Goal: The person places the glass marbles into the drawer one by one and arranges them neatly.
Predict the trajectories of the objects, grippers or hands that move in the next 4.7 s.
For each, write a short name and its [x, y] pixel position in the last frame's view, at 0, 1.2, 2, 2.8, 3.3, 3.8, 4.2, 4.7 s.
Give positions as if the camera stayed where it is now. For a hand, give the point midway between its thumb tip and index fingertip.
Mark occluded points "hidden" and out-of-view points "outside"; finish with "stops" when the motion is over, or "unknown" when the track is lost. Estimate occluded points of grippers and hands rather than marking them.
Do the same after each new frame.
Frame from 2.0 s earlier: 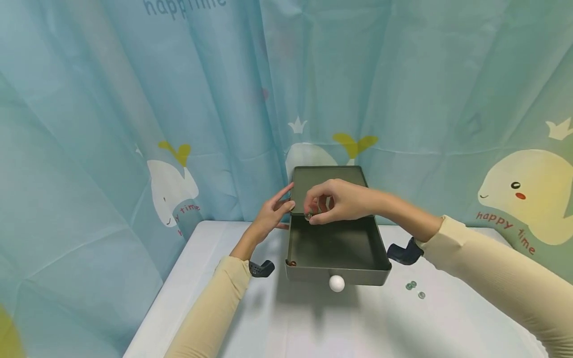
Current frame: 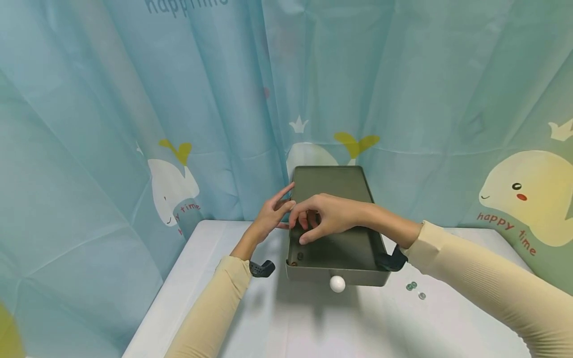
right hand: [297, 237] [332, 214] [371, 205] [410, 212] [419, 232] [418, 253] [416, 267] [416, 278]

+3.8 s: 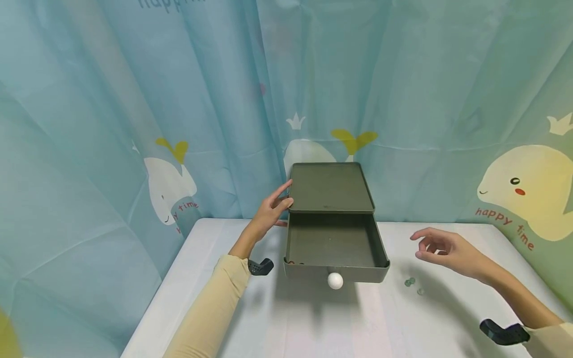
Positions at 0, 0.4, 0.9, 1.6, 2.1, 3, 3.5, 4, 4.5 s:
green glass marble: [412, 279] [412, 279] [412, 279] [412, 279] [413, 279] [413, 280] [413, 278] [412, 269] [415, 246]
right hand: [417, 250] [415, 263] [415, 274] [413, 281] [414, 282] [414, 282] [415, 281] [415, 272] [417, 251]

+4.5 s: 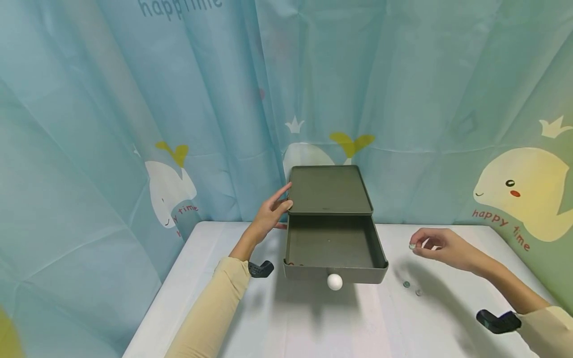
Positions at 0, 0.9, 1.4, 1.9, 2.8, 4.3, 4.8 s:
green glass marble: [412, 247] [416, 217] [417, 213] [415, 207] [385, 200] [305, 221] [297, 232]
right hand: [414, 252] [419, 222] [421, 219] [419, 213] [389, 204] [309, 225] [300, 235]

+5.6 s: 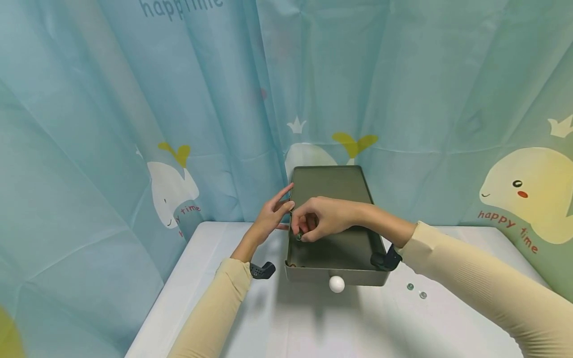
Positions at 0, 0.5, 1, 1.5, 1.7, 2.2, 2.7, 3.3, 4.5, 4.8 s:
green glass marble: [299, 236] [299, 265] stops
right hand: [301, 240] [299, 237] [303, 233] [316, 225] [323, 223] [347, 216] [372, 213] [402, 216] [418, 251] [414, 261]

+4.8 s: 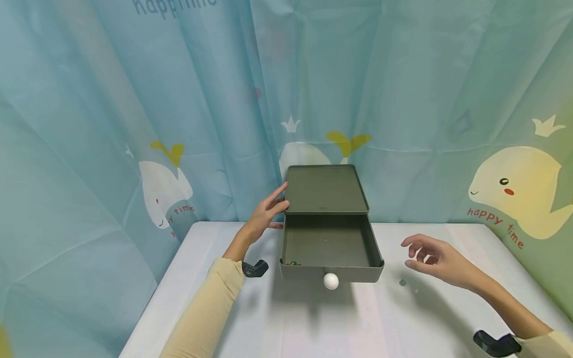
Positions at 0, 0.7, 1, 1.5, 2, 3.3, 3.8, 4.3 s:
right hand: [406, 258] [402, 277] [402, 282] stops

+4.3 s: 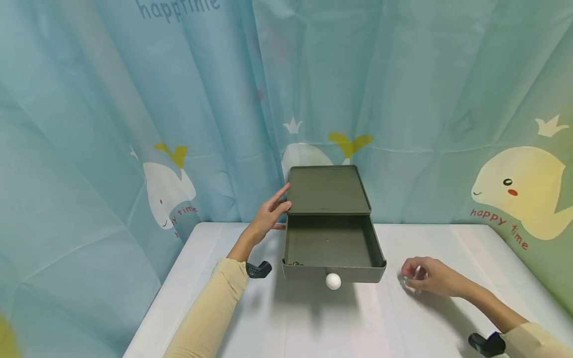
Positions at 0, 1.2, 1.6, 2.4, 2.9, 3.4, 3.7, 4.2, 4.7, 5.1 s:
green glass marble: [404, 278] [404, 228] [403, 218] [400, 214] [394, 204] [375, 202] [355, 203] [323, 213] [303, 225] [297, 232]
right hand: [407, 284] [404, 234] [404, 223] [402, 219] [396, 210] [377, 206] [357, 209] [324, 219] [305, 230] [299, 237]

